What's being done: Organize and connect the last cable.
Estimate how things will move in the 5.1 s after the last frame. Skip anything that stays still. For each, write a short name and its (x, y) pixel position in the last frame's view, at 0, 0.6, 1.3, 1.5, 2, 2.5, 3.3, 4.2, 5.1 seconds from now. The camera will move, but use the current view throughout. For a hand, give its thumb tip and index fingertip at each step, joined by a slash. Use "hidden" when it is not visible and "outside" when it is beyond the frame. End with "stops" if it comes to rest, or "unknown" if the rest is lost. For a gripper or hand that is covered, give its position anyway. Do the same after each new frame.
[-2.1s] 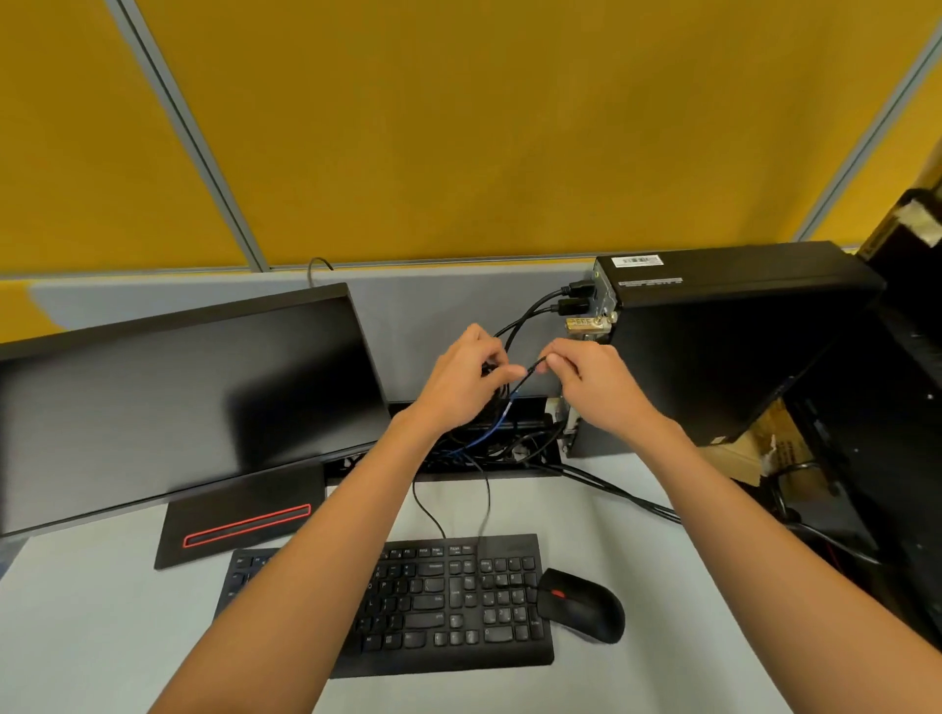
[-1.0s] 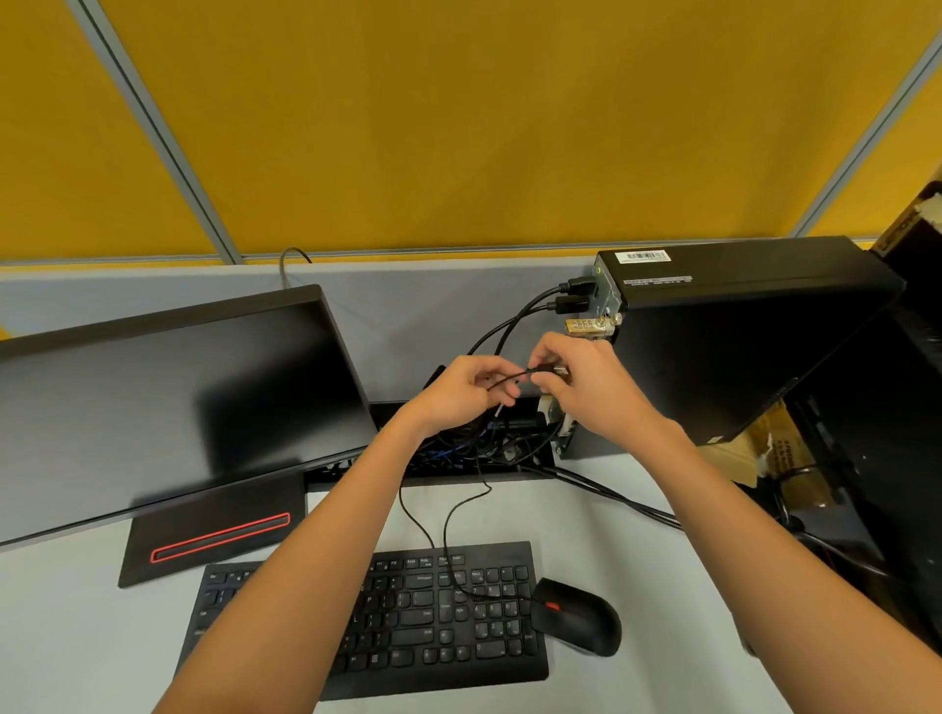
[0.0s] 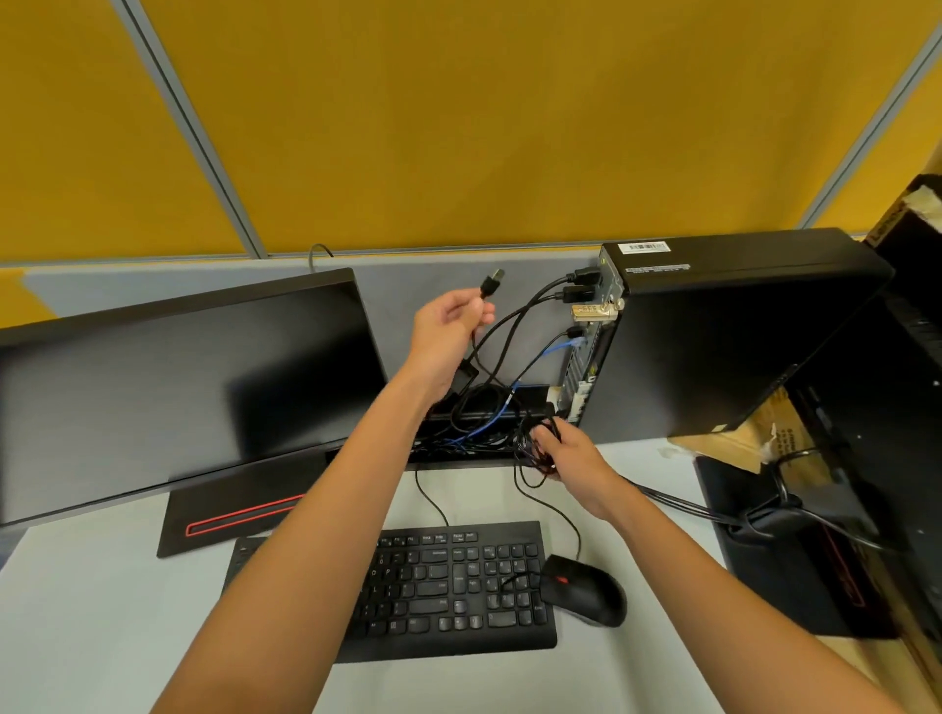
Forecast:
black USB mouse cable: (536, 442) (540, 427) (535, 417) (521, 423) (507, 437) (515, 427) (516, 445) (503, 422) (513, 382)
left hand: (479, 307)/(485, 300) (541, 382)/(541, 381) (539, 391)/(517, 381) (513, 412)/(518, 410) (493, 435)/(503, 435) (505, 417)/(510, 413) (529, 449)/(529, 439) (485, 407)/(493, 402) (495, 365)/(465, 310)
right hand: (538, 430)/(528, 438) (550, 389)/(540, 400) (530, 408)/(524, 385) (521, 405)/(507, 386) (576, 420)/(562, 425) (529, 409)/(539, 410) (528, 408)/(536, 413) (517, 395)/(532, 410) (531, 368)/(544, 380)

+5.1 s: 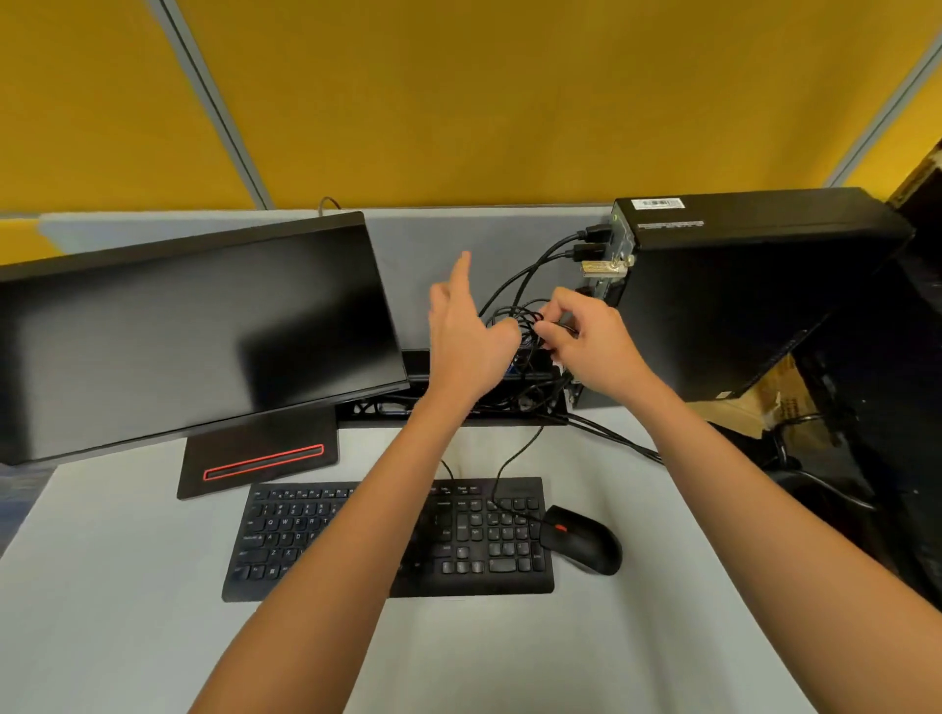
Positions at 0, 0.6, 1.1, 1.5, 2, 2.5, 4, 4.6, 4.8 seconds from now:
black USB mouse cable: (520, 336) (549, 391) (509, 367) (526, 377) (523, 376) (521, 367) (545, 414) (514, 428) (506, 411)
left hand: (502, 317)/(474, 263) (546, 388)/(541, 379) (495, 358)/(499, 329) (510, 373)/(524, 354) (510, 366)/(525, 352) (501, 354)/(509, 359) (568, 357)/(573, 381) (533, 411)/(524, 416) (518, 381)/(513, 407)
right hand: (538, 323)/(551, 335) (576, 334)/(577, 347) (551, 386)/(548, 382) (549, 381)/(541, 379) (559, 377)/(548, 380) (532, 370)/(516, 366) (549, 312)/(548, 322) (586, 285)/(578, 292) (593, 279)/(585, 283)

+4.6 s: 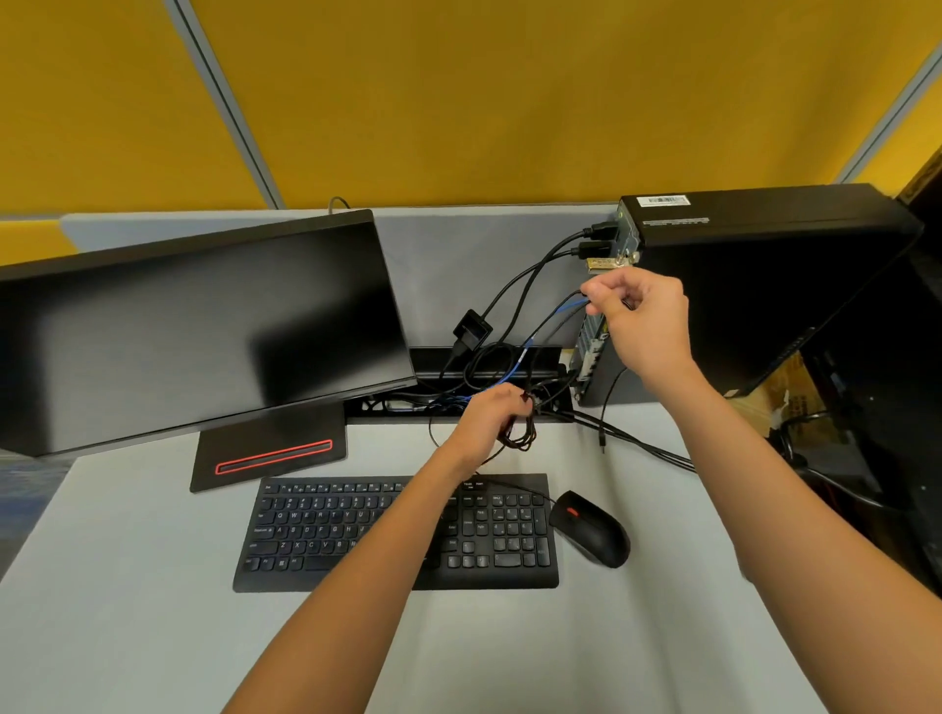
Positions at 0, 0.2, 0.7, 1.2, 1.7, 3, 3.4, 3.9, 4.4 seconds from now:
black USB mouse cable: (520, 423) (512, 407) (463, 364) (542, 367) (529, 343) (529, 326) (540, 296) (579, 318) (575, 309)
left hand: (539, 407)/(530, 412) (524, 377)/(519, 403) (440, 366)/(461, 373) (550, 346)/(562, 285) (538, 324)/(547, 328) (535, 312)/(549, 303) (545, 290)/(551, 286) (565, 290)/(570, 286) (574, 295)/(576, 291)
right hand: (591, 282)/(583, 288) (598, 276)/(590, 280) (644, 395)/(631, 415) (556, 384)/(554, 382) (544, 322)/(560, 349) (550, 331)/(552, 324) (556, 299)/(575, 303) (584, 168)/(579, 187) (586, 189)/(583, 205)

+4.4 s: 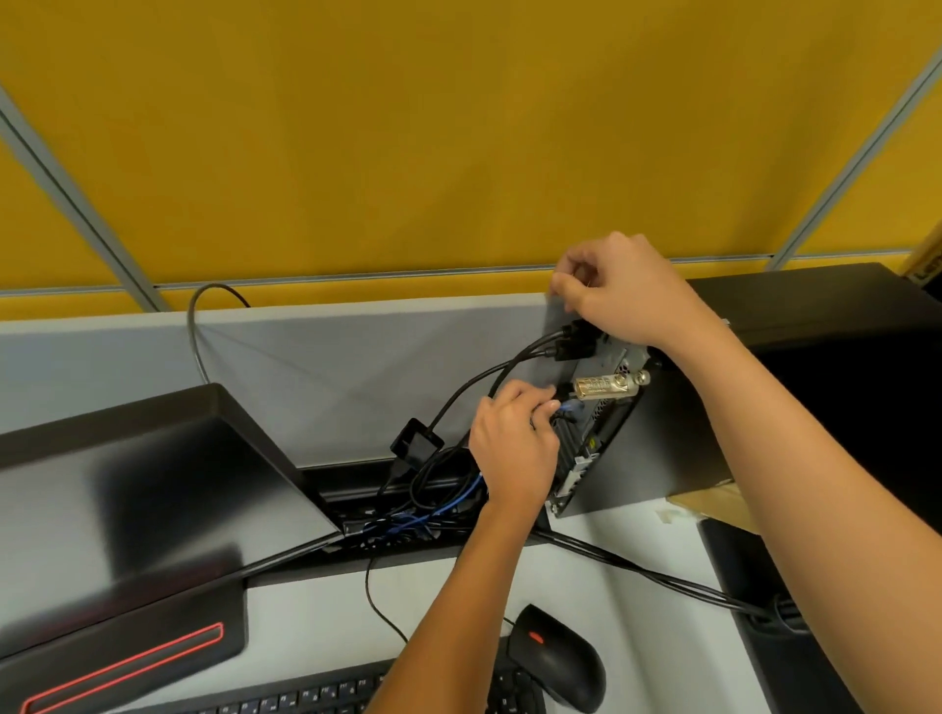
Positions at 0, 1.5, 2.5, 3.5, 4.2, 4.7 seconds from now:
black USB mouse cable: (551, 418) (529, 415) (543, 453) (412, 555) (380, 549) (399, 516)
left hand: (547, 400)/(549, 394) (551, 399)/(554, 399) (530, 449)/(553, 404) (429, 542)/(423, 515) (388, 551)/(397, 517) (379, 532)/(390, 501)
right hand: (559, 275)/(557, 296) (558, 276)/(560, 296) (560, 286)/(570, 305) (496, 491)/(487, 505) (388, 565)/(391, 539) (418, 528)/(404, 498)

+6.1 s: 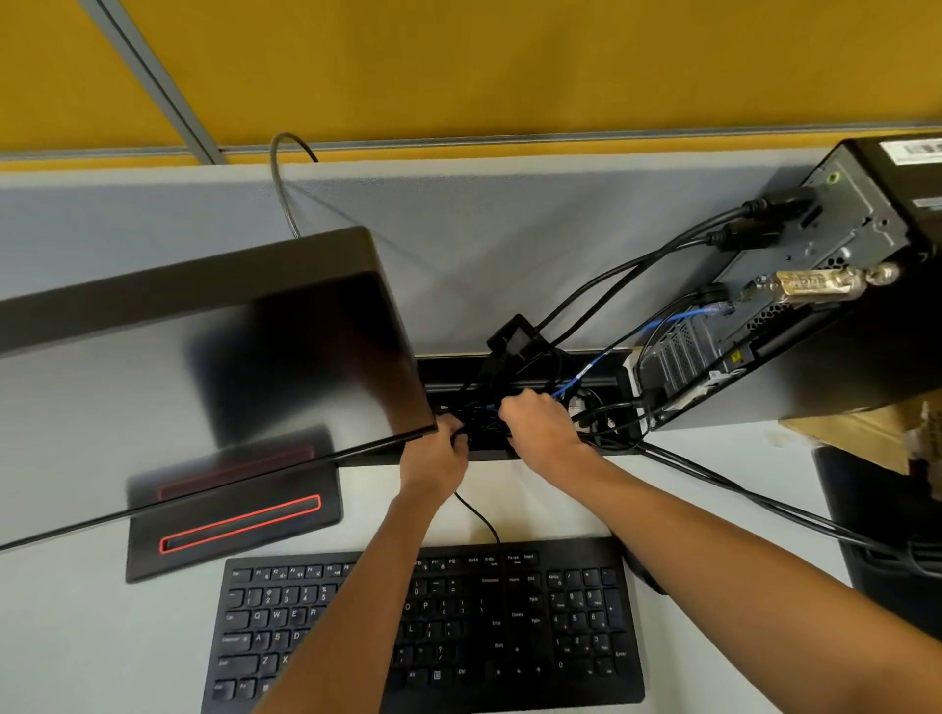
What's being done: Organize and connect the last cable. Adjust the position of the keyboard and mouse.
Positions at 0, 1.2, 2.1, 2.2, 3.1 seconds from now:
black USB mouse cable: (480, 425) (504, 433) (533, 445) stops
black mouse with red wheel: (645, 568) (645, 568) (667, 582) (666, 584) (682, 576)
black keyboard: (424, 626) (424, 626) (429, 644) (427, 645) (422, 581)
left hand: (459, 432)/(457, 420) (480, 427)/(473, 432) (319, 559)/(279, 551) (292, 582)/(240, 589) (284, 522)/(229, 530)
right hand: (525, 428)/(511, 415) (535, 474)/(518, 455) (614, 583)/(629, 566) (602, 589)/(625, 575) (611, 555)/(617, 532)

